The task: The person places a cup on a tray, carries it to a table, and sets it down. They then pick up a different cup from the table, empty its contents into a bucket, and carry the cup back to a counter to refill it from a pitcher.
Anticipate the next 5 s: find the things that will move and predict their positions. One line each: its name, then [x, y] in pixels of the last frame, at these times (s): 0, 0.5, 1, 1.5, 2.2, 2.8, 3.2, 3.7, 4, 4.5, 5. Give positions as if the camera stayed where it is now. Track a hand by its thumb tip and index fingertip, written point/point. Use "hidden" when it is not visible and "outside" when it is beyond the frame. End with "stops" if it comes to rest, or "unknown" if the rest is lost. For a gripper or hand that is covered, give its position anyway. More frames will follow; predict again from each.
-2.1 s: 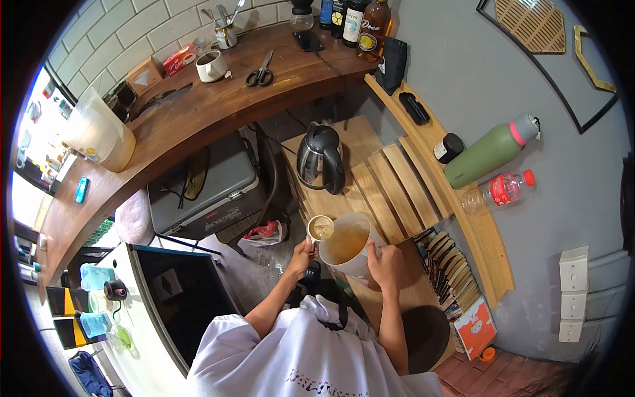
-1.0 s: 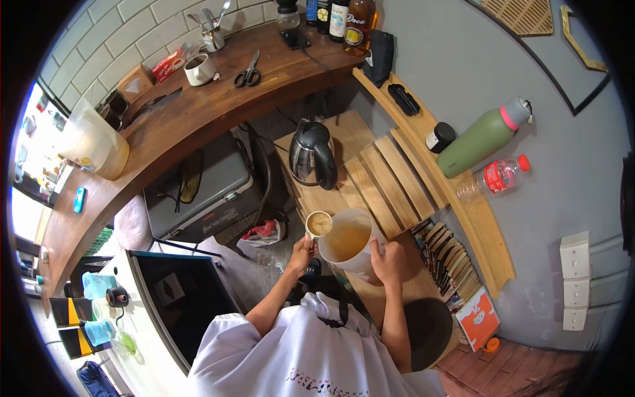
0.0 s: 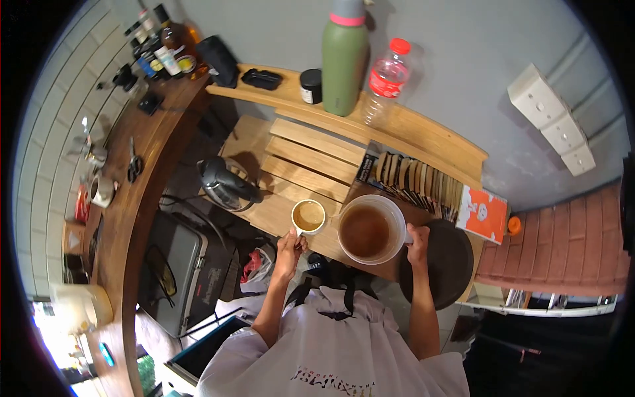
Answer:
white cup of brown drink: [309, 216] [302, 219] [308, 249] [386, 297] [442, 268] [431, 270] [439, 295] [464, 354] [481, 378] outside outside
clear plastic pitcher of tea: [370, 230] [362, 231] [356, 224] [348, 223] [348, 223] [348, 223] [348, 223] hidden hidden hidden hidden
round dark brown tray: [437, 264] [437, 264] [437, 264] [441, 268] [436, 266] [436, 275] [443, 300] [465, 360] [480, 385] outside outside
left hand: [293, 226]/[297, 239] [285, 229]/[291, 244] [293, 265]/[300, 275] [374, 312]/[378, 318] [434, 269]/[433, 278] [407, 244]/[402, 241] [430, 254]/[425, 254] [480, 326]/[472, 320] [501, 353]/[502, 343] [518, 378]/[514, 376] outside
right hand: [408, 224]/[411, 234] [397, 239]/[399, 243] [404, 233]/[399, 240] [460, 271]/[463, 268] [459, 287]/[466, 282] [450, 302]/[451, 302] [449, 335]/[447, 335] [448, 391]/[445, 389] outside outside outside

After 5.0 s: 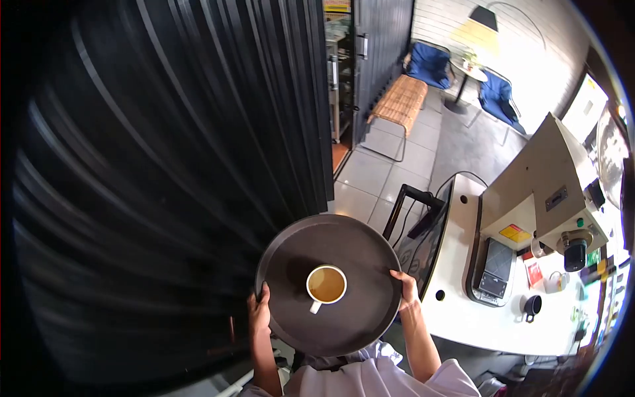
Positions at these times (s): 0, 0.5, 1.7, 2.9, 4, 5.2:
white cup of brown drink: [326, 285] [351, 200] [445, 110] [547, 154] [595, 189] [596, 198]
round dark brown tray: [328, 284] [362, 184] [451, 98] [554, 142] [599, 183] [598, 196]
left hand: [262, 282]/[260, 284] [308, 176]/[307, 180] [432, 93]/[430, 99] [545, 140]/[545, 143] [586, 171]/[587, 174] [589, 179]/[590, 183]
right hand: [393, 270]/[379, 265] [407, 209]/[404, 201] [466, 125]/[470, 129] [553, 172]/[555, 176] [601, 211]/[602, 212] [609, 234]/[611, 239]

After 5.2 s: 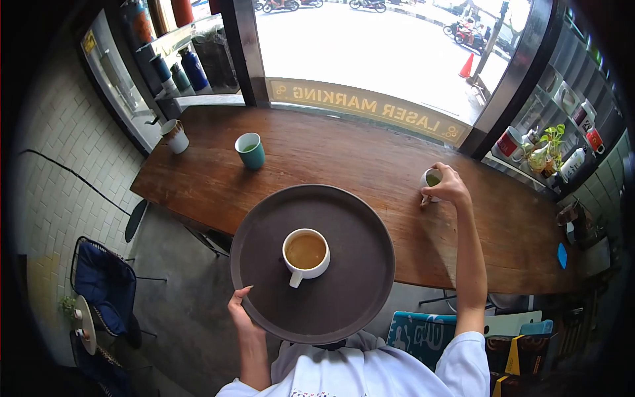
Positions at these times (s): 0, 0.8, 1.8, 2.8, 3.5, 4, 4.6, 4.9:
white cup of brown drink: [306, 253] [313, 251] [385, 173] [396, 177] stops
round dark brown tray: [313, 263] [319, 261] [322, 266] [331, 270] [281, 324] [224, 335] [181, 303] [166, 285]
white cup with brown handle: [434, 183] [467, 208] [467, 208] [466, 209] [332, 315] [172, 345] [146, 292] [147, 272]
left hand: [242, 287]/[254, 278] [250, 289]/[262, 282] [251, 294]/[266, 285] [269, 308]/[278, 299] [233, 355]/[238, 350] [202, 372]/[204, 372] [173, 350]/[175, 350] [159, 325]/[159, 322]
right hand: [426, 189]/[433, 167] [382, 247]/[361, 192] [389, 183]/[383, 152] [453, 216]/[465, 186] [365, 295]/[358, 250] [207, 345]/[181, 319] [166, 301]/[169, 288] [161, 280]/[165, 286]

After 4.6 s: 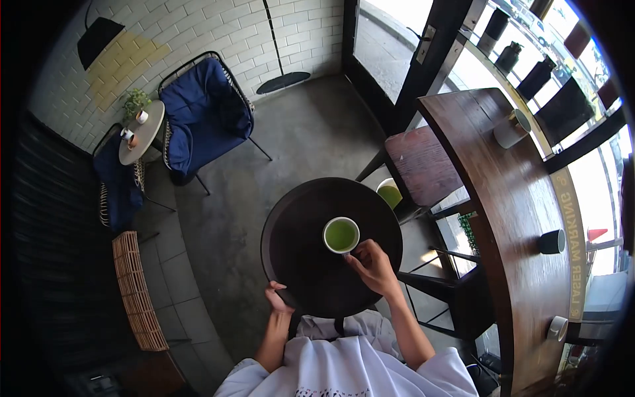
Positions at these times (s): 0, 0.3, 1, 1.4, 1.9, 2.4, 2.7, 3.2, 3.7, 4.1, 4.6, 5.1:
round dark brown tray: [331, 247] [331, 215] [328, 235] [330, 246] [328, 246] [327, 242] [323, 235] [293, 231] [219, 319] [198, 387] outside outside
white cup with brown handle: [341, 235] [341, 197] [366, 187] [386, 201] [396, 210] [395, 193] [386, 190] [298, 188] [193, 336] outside outside outside
left hand: [271, 284]/[274, 285] [280, 249]/[285, 247] [296, 249]/[298, 250] [299, 256]/[303, 257] [298, 254]/[305, 251] [296, 251]/[304, 248] [288, 254]/[291, 251] [264, 270]/[269, 264] [232, 363]/[224, 350] outside outside outside
right hand: [347, 257]/[363, 244] [347, 218]/[342, 225] [373, 204]/[367, 210] [393, 208]/[387, 209] [398, 211]/[404, 217] [397, 199]/[403, 202] [399, 195]/[395, 200] [323, 195]/[328, 207] [212, 322]/[226, 322] [184, 390]/[191, 387] outside outside

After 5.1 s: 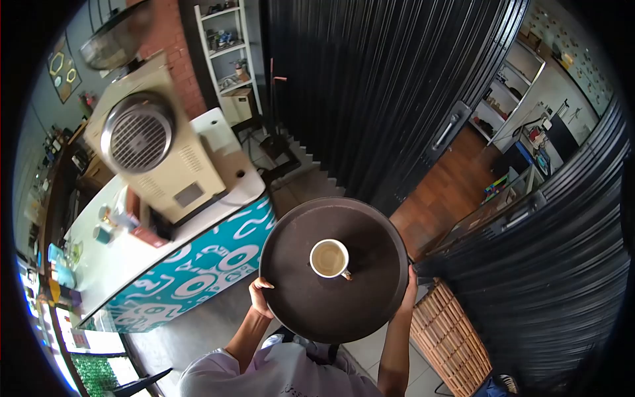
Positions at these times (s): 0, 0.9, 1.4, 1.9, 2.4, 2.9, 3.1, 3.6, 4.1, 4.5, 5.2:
round dark brown tray: [334, 270] [337, 118] [297, 88] [250, 74] [208, 88] [172, 97] [162, 107] [141, 125] [141, 127] [139, 123] [137, 123]
white cup with brown handle: [329, 258] [335, 87] [292, 61] [241, 53] [197, 71] [161, 82] [150, 93] [130, 113] [131, 116] [127, 110] [124, 114]
left hand: [268, 281]/[278, 272] [297, 137]/[302, 129] [268, 108]/[270, 103] [227, 94]/[229, 90] [203, 107]/[201, 102] [174, 116]/[174, 112] [159, 124]/[160, 121] [130, 142]/[133, 143] [128, 143]/[131, 144] [128, 140]/[129, 147] [122, 141]/[123, 148]
right hand: [413, 262]/[398, 258] [382, 108]/[370, 112] [331, 75]/[321, 80] [278, 56]/[270, 62] [219, 66]/[213, 75] [172, 84]/[172, 93] [166, 96]/[169, 101] [152, 109]/[158, 111] [157, 116]/[160, 114] [139, 120]/[141, 120] [136, 121]/[136, 123]

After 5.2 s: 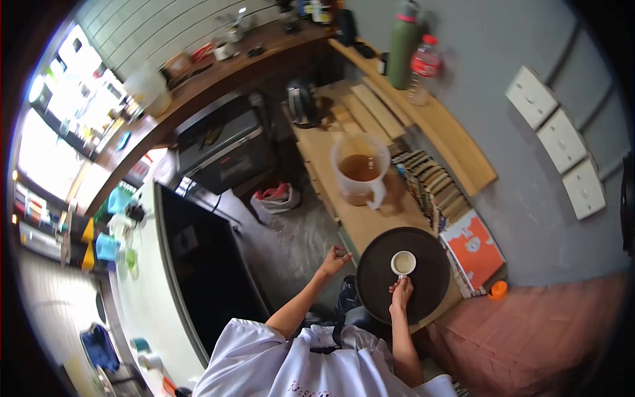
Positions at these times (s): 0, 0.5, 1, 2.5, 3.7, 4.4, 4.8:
white cup with brown handle: [403, 263] [210, 284] [139, 373] [145, 390] [143, 367] hidden hidden
left hand: [352, 251]/[344, 246] [225, 300]/[230, 296] [180, 368]/[180, 363] [185, 393]/[183, 395] [229, 279]/[233, 283] [267, 198]/[272, 211] [273, 157]/[277, 166]
right hand: [405, 272]/[397, 278] [253, 271]/[255, 282] [168, 346]/[177, 352] [167, 372]/[177, 372] [282, 269]/[281, 275] [291, 198]/[290, 205] [287, 149]/[286, 158]

